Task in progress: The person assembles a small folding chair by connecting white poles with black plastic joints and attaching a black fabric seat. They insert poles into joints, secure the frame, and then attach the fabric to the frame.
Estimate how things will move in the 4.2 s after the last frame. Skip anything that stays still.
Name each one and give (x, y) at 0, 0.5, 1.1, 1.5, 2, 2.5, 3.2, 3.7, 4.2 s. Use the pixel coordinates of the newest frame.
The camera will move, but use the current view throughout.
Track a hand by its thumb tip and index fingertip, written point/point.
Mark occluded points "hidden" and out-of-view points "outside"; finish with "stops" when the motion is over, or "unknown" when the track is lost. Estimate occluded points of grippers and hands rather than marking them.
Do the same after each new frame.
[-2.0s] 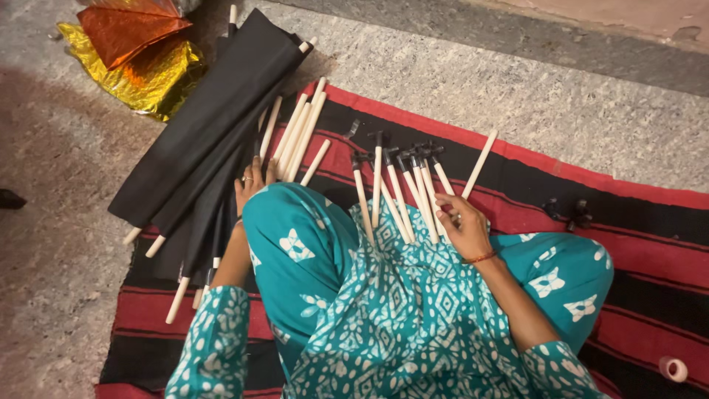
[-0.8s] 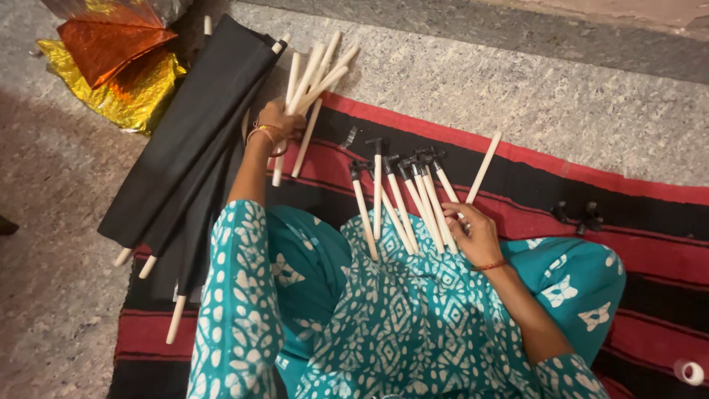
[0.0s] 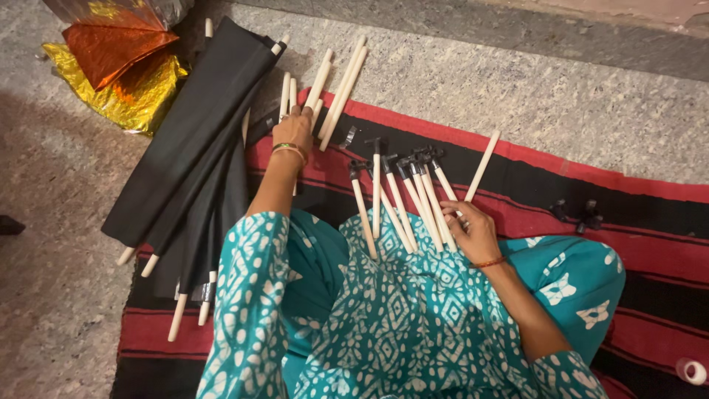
short white pole: (319, 78) (321, 81) (317, 86) (331, 97) (428, 142) (422, 144) (427, 162) (429, 175) (452, 202)
short white pole: (323, 84) (325, 91) (323, 93) (338, 100) (405, 167) (409, 170) (413, 177) (412, 197) (420, 225)
black plastic joint: (559, 209) (559, 209) (559, 209) (559, 209) (559, 203) (559, 198) (498, 199) (448, 199) (453, 216)
long white pole: (294, 98) (298, 95) (290, 136) stops
left hand: (309, 134)/(308, 114) (306, 125)/(295, 110) (309, 127)/(300, 116) (340, 114)/(333, 117) (422, 170)/(433, 168) (421, 175)/(424, 172) (427, 179)/(429, 186) (429, 186)/(439, 186) (446, 212)/(451, 220)
right hand: (448, 217)/(443, 203) (449, 217)/(445, 204) (447, 215)/(443, 204) (448, 214)/(445, 202) (543, 193)/(556, 175) (543, 209)/(557, 197) (589, 220)/(608, 215) (460, 197)/(453, 188) (468, 194)/(454, 194)

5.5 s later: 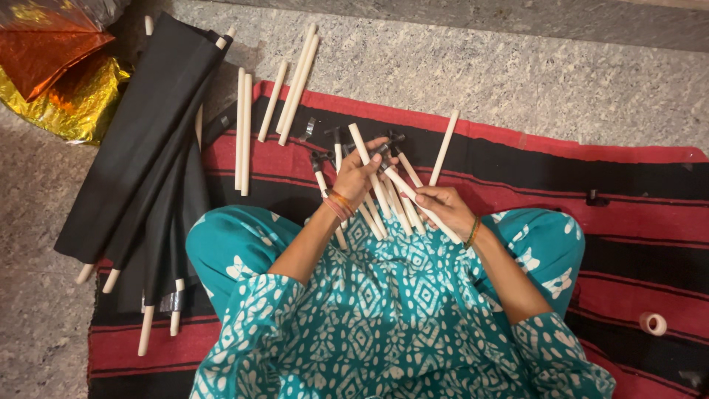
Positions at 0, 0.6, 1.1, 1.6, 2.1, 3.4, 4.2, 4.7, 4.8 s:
short white pole: (369, 168) (370, 172) (351, 165) (354, 168) (381, 180) (435, 171) (423, 179) stops
black plastic joint: (382, 158) (380, 163) (393, 147) (393, 147) hidden hidden hidden hidden hidden
black plastic joint: (597, 198) (597, 198) (597, 198) (593, 179) (447, 185) (394, 138) (377, 149) stops
left hand: (380, 158)/(386, 141) (383, 164)/(383, 144) (348, 141)/(358, 139) (350, 143)/(365, 144) (375, 147)/(398, 154) (367, 147)/(372, 129) (361, 140)/(380, 138) (366, 144)/(386, 140) (366, 144)/(385, 141)
right hand: (418, 198)/(408, 198) (414, 192)/(403, 201) (522, 153)/(532, 143) (579, 191)/(586, 174) (451, 184)/(450, 169) (459, 184)/(449, 185) (438, 187)/(435, 189) stops

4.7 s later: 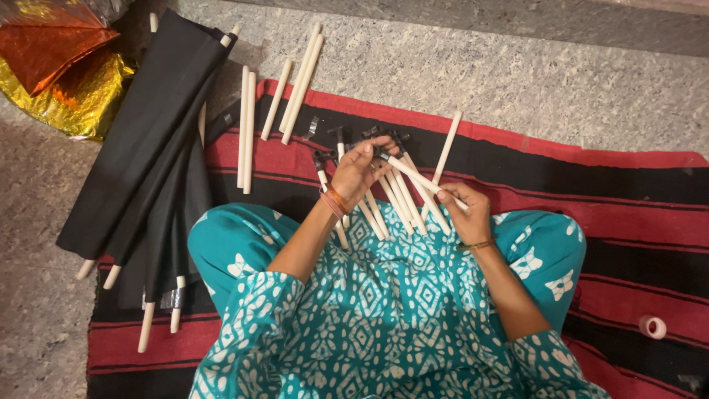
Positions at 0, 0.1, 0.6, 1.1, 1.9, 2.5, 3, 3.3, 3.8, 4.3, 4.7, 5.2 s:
bunch of white poles with black joints: (393, 195) (393, 195) (393, 195) (393, 195) (371, 169) (368, 159) (455, 150) (526, 153) (539, 147) stops
white pole with black joint: hidden hidden hidden hidden hidden hidden (424, 157) (455, 120) (460, 97) (455, 95) (469, 94) (320, 162)
short white pole: (427, 183) (427, 184) (421, 189) (420, 170) hidden hidden hidden hidden hidden hidden hidden hidden
black plastic joint: (380, 152) (381, 153) (385, 160) (395, 132) hidden hidden hidden hidden hidden hidden hidden hidden
left hand: (368, 145)/(388, 141) (368, 145)/(387, 142) (376, 152)/(394, 152) (350, 153)/(333, 131) (367, 179)/(334, 137) (372, 169)/(320, 148) (410, 180)/(391, 143) (390, 191)/(385, 168) (389, 198)/(383, 175) (384, 195)/(382, 176) (379, 185)/(376, 166) (358, 156)/(353, 152)
right hand: (441, 194)/(439, 191) (441, 194)/(438, 191) (443, 195)/(430, 207) (431, 188)/(430, 184) (366, 205)/(398, 150) (366, 192)/(391, 150) (439, 169)/(465, 135) (504, 164)/(523, 142) (514, 166)/(576, 143) (480, 120)/(482, 95) (493, 122)/(493, 109) (370, 154)/(359, 144)

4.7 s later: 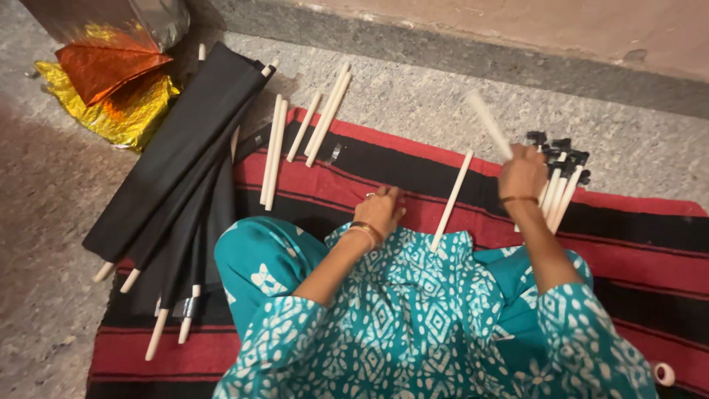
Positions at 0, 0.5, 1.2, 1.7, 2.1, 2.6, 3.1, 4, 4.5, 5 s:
white pole with black joint: (494, 131) (372, 176) (294, 138) (298, 120) (370, 239) (385, 235) stops
short white pole: (304, 126) (304, 126) (304, 126) (332, 121) (382, 163) (383, 166) (385, 166) (393, 183) (451, 165) (445, 192)
black plastic joint: hidden hidden hidden hidden hidden hidden hidden (426, 197) (415, 206) (399, 195)
left hand: (402, 208)/(400, 190) (385, 179)/(381, 176) (308, 138)/(310, 139) (319, 158)/(310, 123) (390, 183)/(386, 193) (381, 185)/(379, 188) (383, 186)/(380, 192) (397, 184)/(418, 192) (414, 192)/(424, 203) (399, 180)/(403, 180)
right hand: (512, 159)/(512, 147) (399, 178)/(390, 168) (308, 157)/(307, 144) (330, 159)/(327, 146) (389, 222)/(386, 207) (576, 237)/(587, 219) (568, 277)/(572, 245) (429, 205)/(434, 186) (437, 172)/(433, 165) (451, 207)/(445, 198)

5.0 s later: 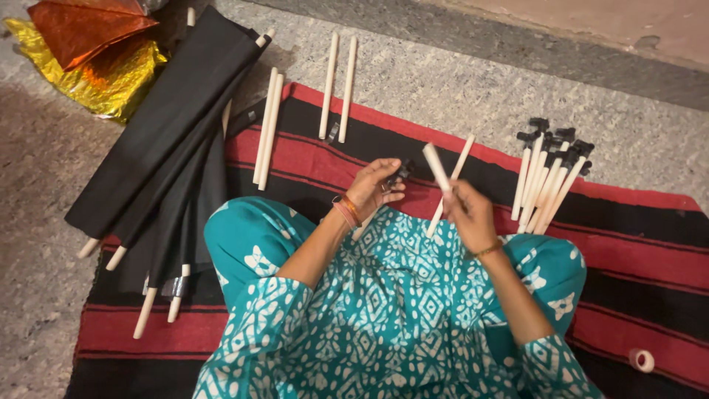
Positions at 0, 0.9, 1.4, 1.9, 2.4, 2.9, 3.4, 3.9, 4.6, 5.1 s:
short white pole: (441, 177) (447, 201) (450, 202) (455, 203) (456, 203) (446, 203) (450, 198) (448, 204) (443, 214) (478, 187)
black plastic joint: (393, 180) (413, 173) (417, 172) (418, 170) (414, 173) (395, 179) (408, 186) (402, 178) (406, 189) (455, 150)
left hand: (394, 164)/(399, 164) (407, 182)/(408, 156) (406, 178)/(407, 159) (404, 176)/(403, 164) (405, 183)/(400, 169) (400, 190)/(405, 170) (398, 174)/(413, 171) (392, 168)/(404, 172) (400, 182)/(408, 180) (394, 179)/(391, 149)
right hand: (447, 193)/(441, 184) (443, 209)/(443, 196) (445, 209)/(444, 195) (448, 208)/(449, 194) (449, 207)/(450, 193) (443, 211)/(441, 197) (446, 206)/(445, 191) (444, 212)/(441, 195) (438, 220)/(436, 206) (474, 199)/(474, 184)

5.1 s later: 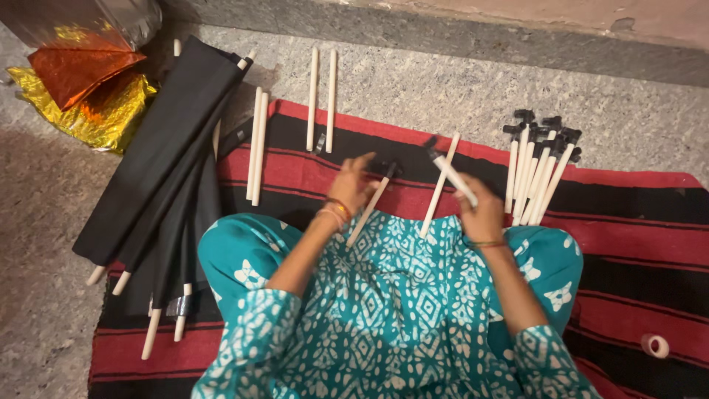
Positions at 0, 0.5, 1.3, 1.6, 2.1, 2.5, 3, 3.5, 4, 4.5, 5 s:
long white pole: (440, 185) (440, 185) (440, 185) (441, 182) (427, 172) (432, 181) (440, 188) (430, 189) (416, 158) (409, 150) (408, 141)
white pole with black joint: (371, 206) (371, 206) (373, 173) (316, 199) (278, 199) (270, 199) (243, 218) (260, 206) (326, 184) (346, 191) (355, 199)
short white pole: (455, 181) (521, 170) (500, 182) (500, 182) (500, 182) (500, 182) (500, 182) (500, 182) (507, 175) (496, 172) (482, 182)
black plastic joint: (432, 147) (514, 140) (500, 145) (500, 145) (500, 145) (500, 145) (500, 145) (500, 145) (506, 147) (496, 135) (485, 139)
left hand: (379, 182)/(373, 153) (278, 165)/(264, 153) (376, 180)/(380, 150) (359, 160)/(365, 136) (341, 136)/(365, 144) (354, 142)/(374, 156) (359, 153)/(381, 170) (362, 156)/(376, 169) (343, 151)/(355, 151) (335, 149)/(349, 149) (321, 148)/(336, 147)
right hand: (461, 193)/(460, 179) (518, 196)/(532, 172) (469, 188)/(467, 168) (432, 187)/(450, 161) (444, 182)/(437, 166) (446, 187)/(429, 170) (451, 189)/(428, 173) (428, 186)/(420, 177) (497, 180)/(509, 166) (489, 173)/(492, 162) (473, 174)/(474, 163)

